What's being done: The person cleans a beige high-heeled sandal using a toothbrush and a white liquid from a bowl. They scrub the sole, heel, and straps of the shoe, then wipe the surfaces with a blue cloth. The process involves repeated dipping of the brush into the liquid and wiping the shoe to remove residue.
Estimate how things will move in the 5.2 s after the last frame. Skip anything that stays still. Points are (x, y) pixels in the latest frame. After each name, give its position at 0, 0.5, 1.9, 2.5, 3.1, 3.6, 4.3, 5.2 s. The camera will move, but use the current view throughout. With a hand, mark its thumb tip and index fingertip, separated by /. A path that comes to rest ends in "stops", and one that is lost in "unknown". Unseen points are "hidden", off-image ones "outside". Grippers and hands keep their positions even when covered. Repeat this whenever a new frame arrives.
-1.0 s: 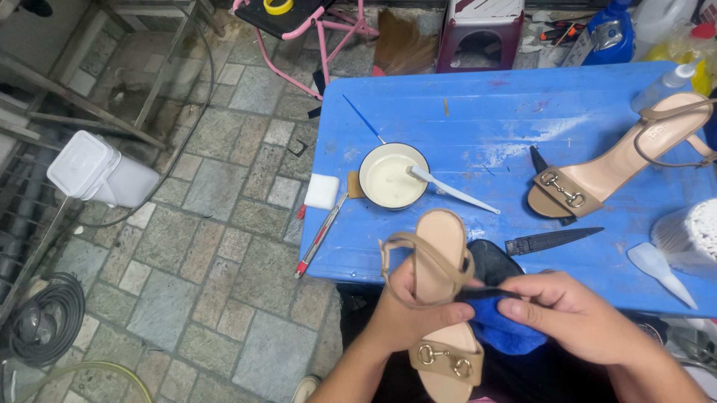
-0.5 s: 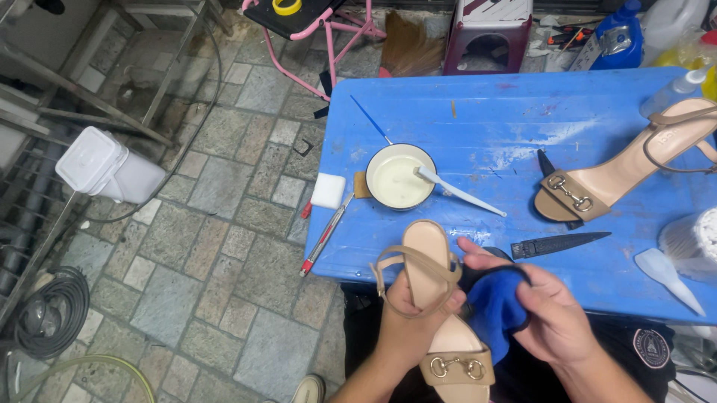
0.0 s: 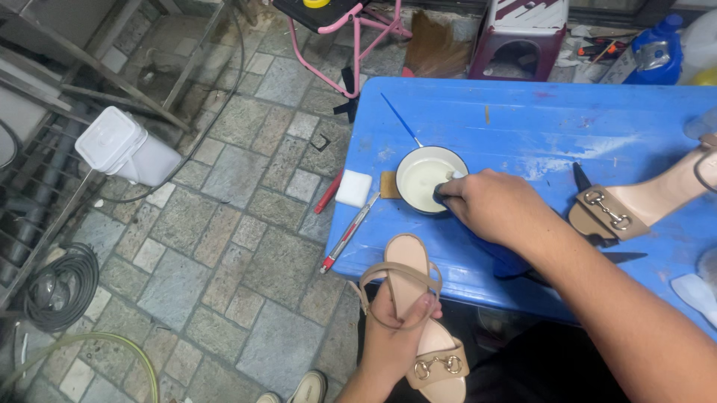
beige high-heeled sandal: (421, 319) (422, 317) (486, 324) (495, 325) (494, 327) (492, 327) (488, 328) (494, 337)
blue and dark gray cloth: (502, 253) (539, 206) (574, 240) (578, 248) (566, 280) (536, 262) (526, 261) (525, 264)
left hand: (429, 296)/(427, 282) (432, 296)/(433, 281) (512, 281)/(511, 292) (514, 278)/(513, 297) (513, 282)/(512, 301) (517, 288)/(512, 300) (517, 296)/(508, 305) (520, 304)/(520, 305)
right hand: (450, 202)/(441, 194) (451, 191)/(442, 188) (539, 273)/(540, 252) (540, 275)/(540, 254) (576, 271)/(554, 257) (531, 253)/(531, 240) (526, 242)/(522, 237) (530, 256)/(529, 249)

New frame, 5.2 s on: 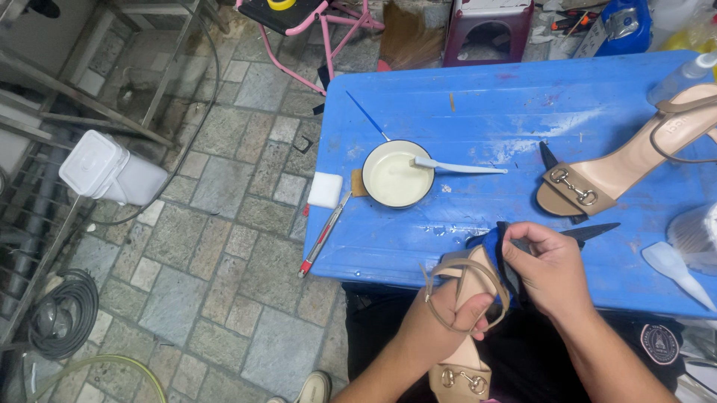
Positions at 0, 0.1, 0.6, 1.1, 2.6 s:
beige high-heeled sandal: (465, 330) (466, 329) (463, 320) (465, 325) (420, 279)
blue and dark gray cloth: (496, 253) (498, 254) (509, 262) (507, 258) (534, 279)
left hand: (487, 296)/(490, 295) (488, 294)/(493, 297) (483, 290)/(483, 293) (484, 295)/(482, 295) (469, 239)/(465, 266)

